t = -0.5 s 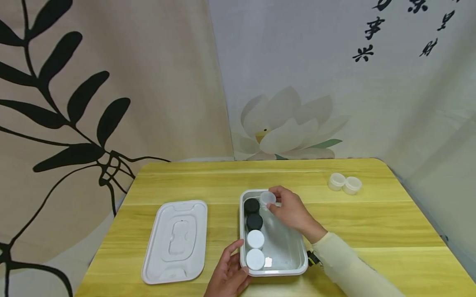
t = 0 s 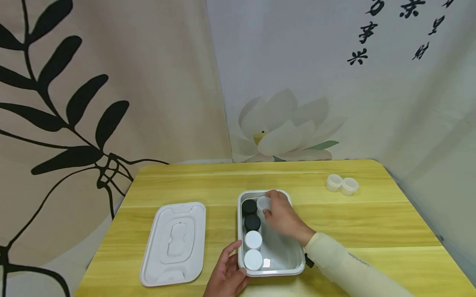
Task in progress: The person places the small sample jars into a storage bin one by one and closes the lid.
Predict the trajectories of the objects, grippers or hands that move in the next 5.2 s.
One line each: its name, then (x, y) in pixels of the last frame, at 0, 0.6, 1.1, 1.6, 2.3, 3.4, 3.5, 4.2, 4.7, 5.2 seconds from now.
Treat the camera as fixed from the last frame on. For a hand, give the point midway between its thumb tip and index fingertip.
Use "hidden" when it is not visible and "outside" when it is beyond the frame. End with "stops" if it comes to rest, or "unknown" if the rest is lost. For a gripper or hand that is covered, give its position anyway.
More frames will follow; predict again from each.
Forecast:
small translucent sample jar: (350, 186) (350, 186) (350, 186) (350, 186) hidden (350, 186) (349, 186) (355, 183) (344, 178) (310, 185)
right hand: (262, 202) (262, 206) (260, 201) (276, 187) (331, 168) (350, 182) (349, 183) (354, 180) (341, 176) (308, 184)

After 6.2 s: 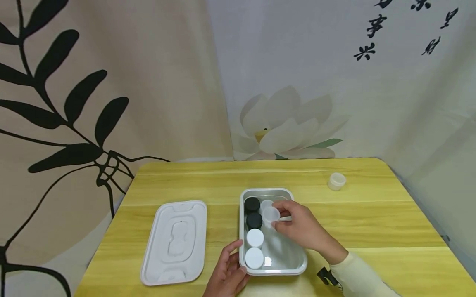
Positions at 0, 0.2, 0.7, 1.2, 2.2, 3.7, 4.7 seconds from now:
small translucent sample jar: (337, 181) (337, 181) (337, 181) (337, 181) (337, 181) (337, 181) (310, 181)
right hand: (267, 215) (267, 219) (269, 222) (273, 228) (289, 189) (334, 178) (306, 178)

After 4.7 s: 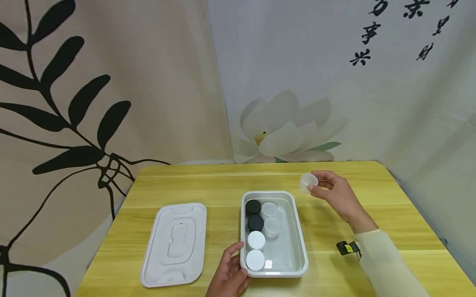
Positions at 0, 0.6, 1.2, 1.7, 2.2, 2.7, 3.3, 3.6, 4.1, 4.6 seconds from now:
small translucent sample jar: (309, 182) (284, 214) (274, 237) (274, 244) (274, 250) (273, 243) stops
left hand: (242, 255) (242, 255) (242, 255) (242, 255) (243, 255) (243, 254) (242, 255) (240, 254) (197, 248) (145, 254)
right hand: (305, 180) (279, 212) (269, 237) (270, 241) (270, 240) (268, 236) (268, 236) (267, 229) (236, 233) (193, 247)

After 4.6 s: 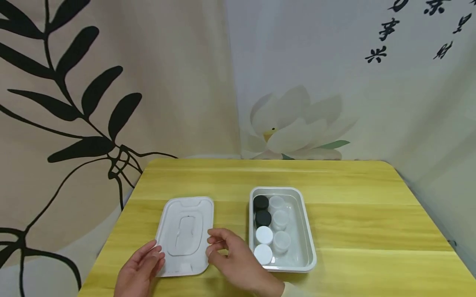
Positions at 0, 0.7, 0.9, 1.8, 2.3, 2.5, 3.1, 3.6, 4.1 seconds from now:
white plastic bin lid: (184, 235) (183, 236) (184, 236) (204, 219) (250, 207) (261, 190) (271, 199) (281, 216) hidden
left hand: (154, 245) (145, 256) (147, 259) (166, 241) (210, 224) (220, 210) (228, 201) (241, 219) unknown
right hand: (202, 240) (204, 250) (204, 251) (234, 223) (284, 179) (299, 173) (309, 225) (310, 242) unknown

